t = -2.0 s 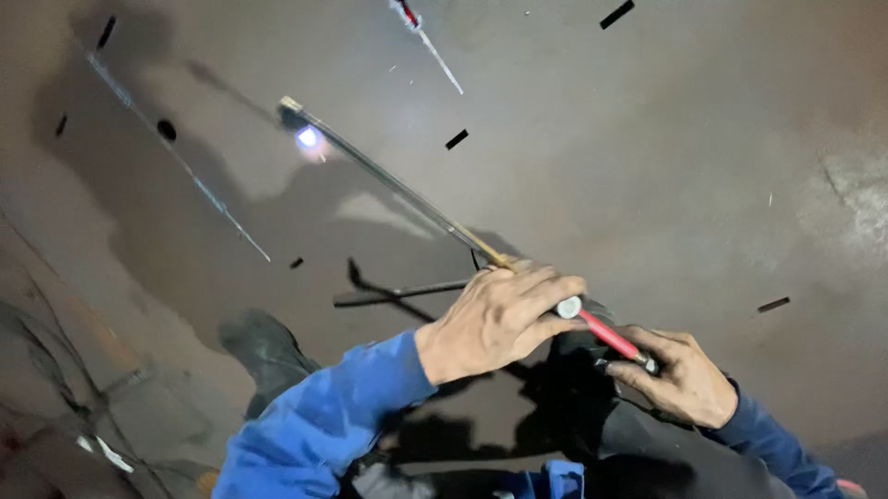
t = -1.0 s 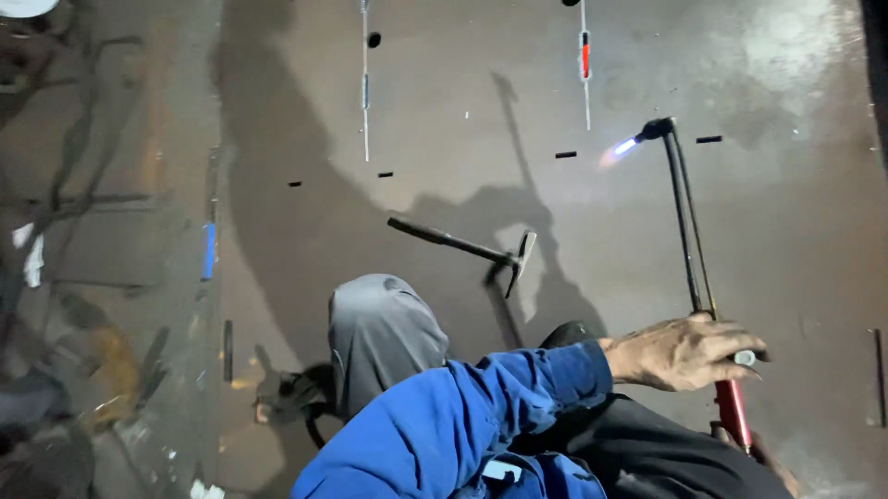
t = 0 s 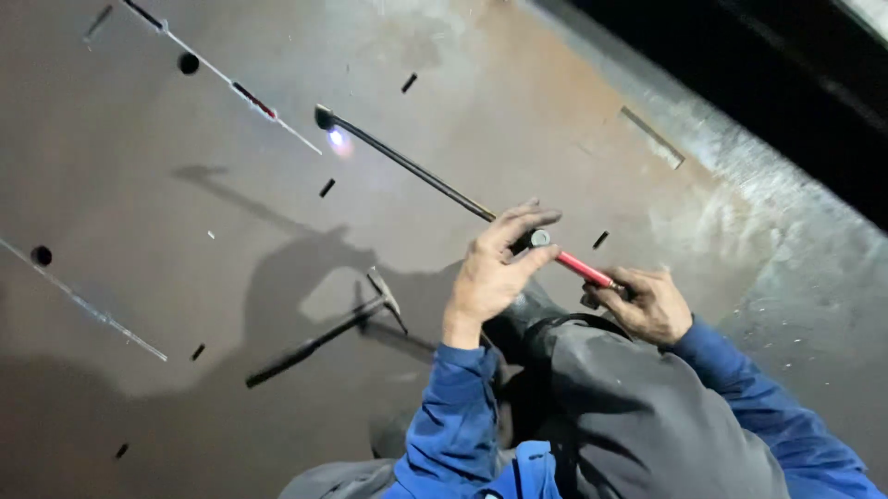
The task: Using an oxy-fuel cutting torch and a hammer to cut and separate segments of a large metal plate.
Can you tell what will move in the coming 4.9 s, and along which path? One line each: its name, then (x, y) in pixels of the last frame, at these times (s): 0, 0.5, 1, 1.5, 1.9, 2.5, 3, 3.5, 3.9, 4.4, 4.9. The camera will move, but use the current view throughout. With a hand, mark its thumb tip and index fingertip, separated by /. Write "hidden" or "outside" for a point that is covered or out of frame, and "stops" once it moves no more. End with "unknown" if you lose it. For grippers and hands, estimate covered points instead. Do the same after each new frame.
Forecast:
red-handled cutting torch: (524, 237) (576, 213) (595, 218) (636, 169) (549, 192) (551, 185) (543, 187) stops
left hand: (555, 249)/(556, 215) (585, 206)/(590, 186) (630, 213)/(628, 191) (659, 184)/(669, 161) (572, 190)/(572, 168) (571, 187)/(573, 166) (564, 185)/(565, 166) (563, 187)/(564, 169) (560, 201)/(565, 187) (561, 196)/(568, 181) (565, 187)/(568, 171)
right hand: (601, 290)/(594, 283) (624, 294)/(622, 284) (610, 289)/(603, 283) (654, 243)/(657, 223) (564, 250)/(569, 246) (564, 245)/(568, 241) stops

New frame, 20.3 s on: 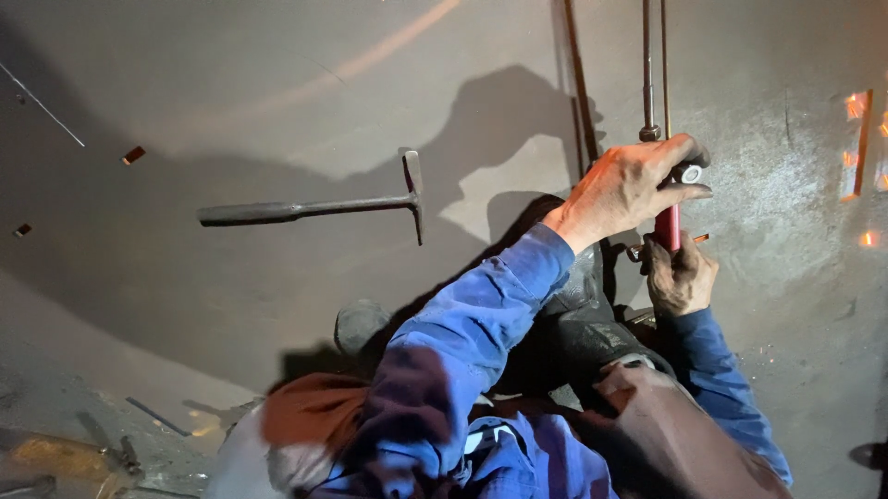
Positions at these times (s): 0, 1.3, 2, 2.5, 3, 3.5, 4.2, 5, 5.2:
red-handled cutting torch: (663, 169) (670, 168) (671, 168) (673, 167) (685, 176) (675, 213) (748, 231) (787, 239) (793, 238)
metal chipping hammer: (318, 209) (318, 209) (318, 209) (318, 209) (318, 209) (318, 209) (351, 165) outside outside
left hand: (703, 196)/(692, 160) (710, 195)/(697, 155) (712, 194)/(701, 157) (715, 194)/(702, 155) (727, 210)/(729, 175) (686, 276)/(721, 234) (351, 190)/(330, 179) outside outside
right hand: (653, 240)/(656, 236) (655, 240)/(659, 234) (656, 238)/(663, 231) (656, 238)/(662, 233) (659, 248)/(663, 244) (657, 288)/(664, 278) (695, 313)/(690, 308) (716, 317)/(711, 314) (721, 320)/(714, 312)

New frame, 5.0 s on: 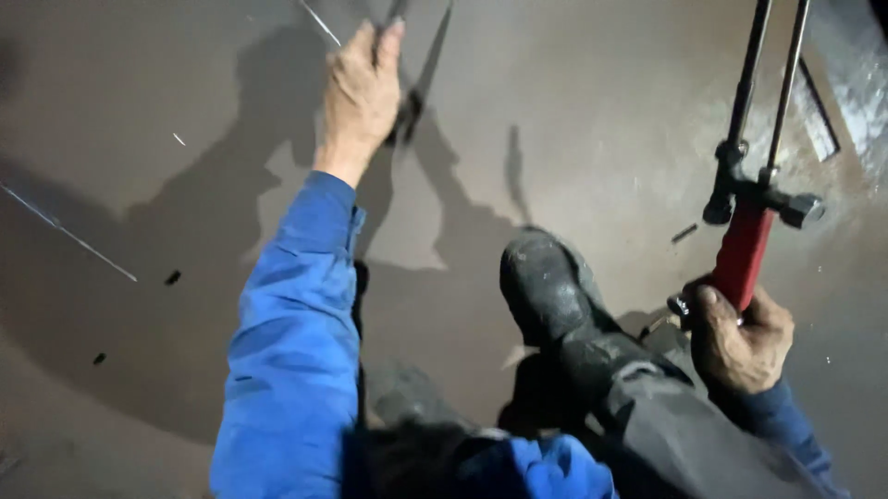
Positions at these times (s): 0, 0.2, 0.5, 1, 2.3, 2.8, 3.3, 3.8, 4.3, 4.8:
red-handled cutting torch: (755, 197) (752, 195) (743, 194) (772, 185) (764, 182) (758, 192) (749, 187) (744, 188) (764, 196) (715, 228)
metal chipping hammer: (394, 17) (415, 21) (416, 23) (403, 29) (431, 7) (410, 17) (425, 23) (384, 94) (356, 271) (303, 368)
left hand: (398, 31)/(385, 58) (404, 32)/(397, 56) (405, 32)/(398, 51) (410, 48)/(397, 56) (422, 38)/(401, 41) (422, 36)/(400, 35) (419, 42)/(402, 53) (378, 131)/(367, 157) (359, 271)/(342, 259) (520, 387)/(521, 340)
right hand: (709, 291)/(708, 290) (707, 293)/(704, 287) (702, 291)/(703, 286) (714, 286)/(711, 281) (711, 288)/(706, 280) (709, 282)/(700, 283) (701, 291)/(700, 286) (697, 289)/(699, 286) (719, 298)/(722, 293) (685, 312)/(691, 303)

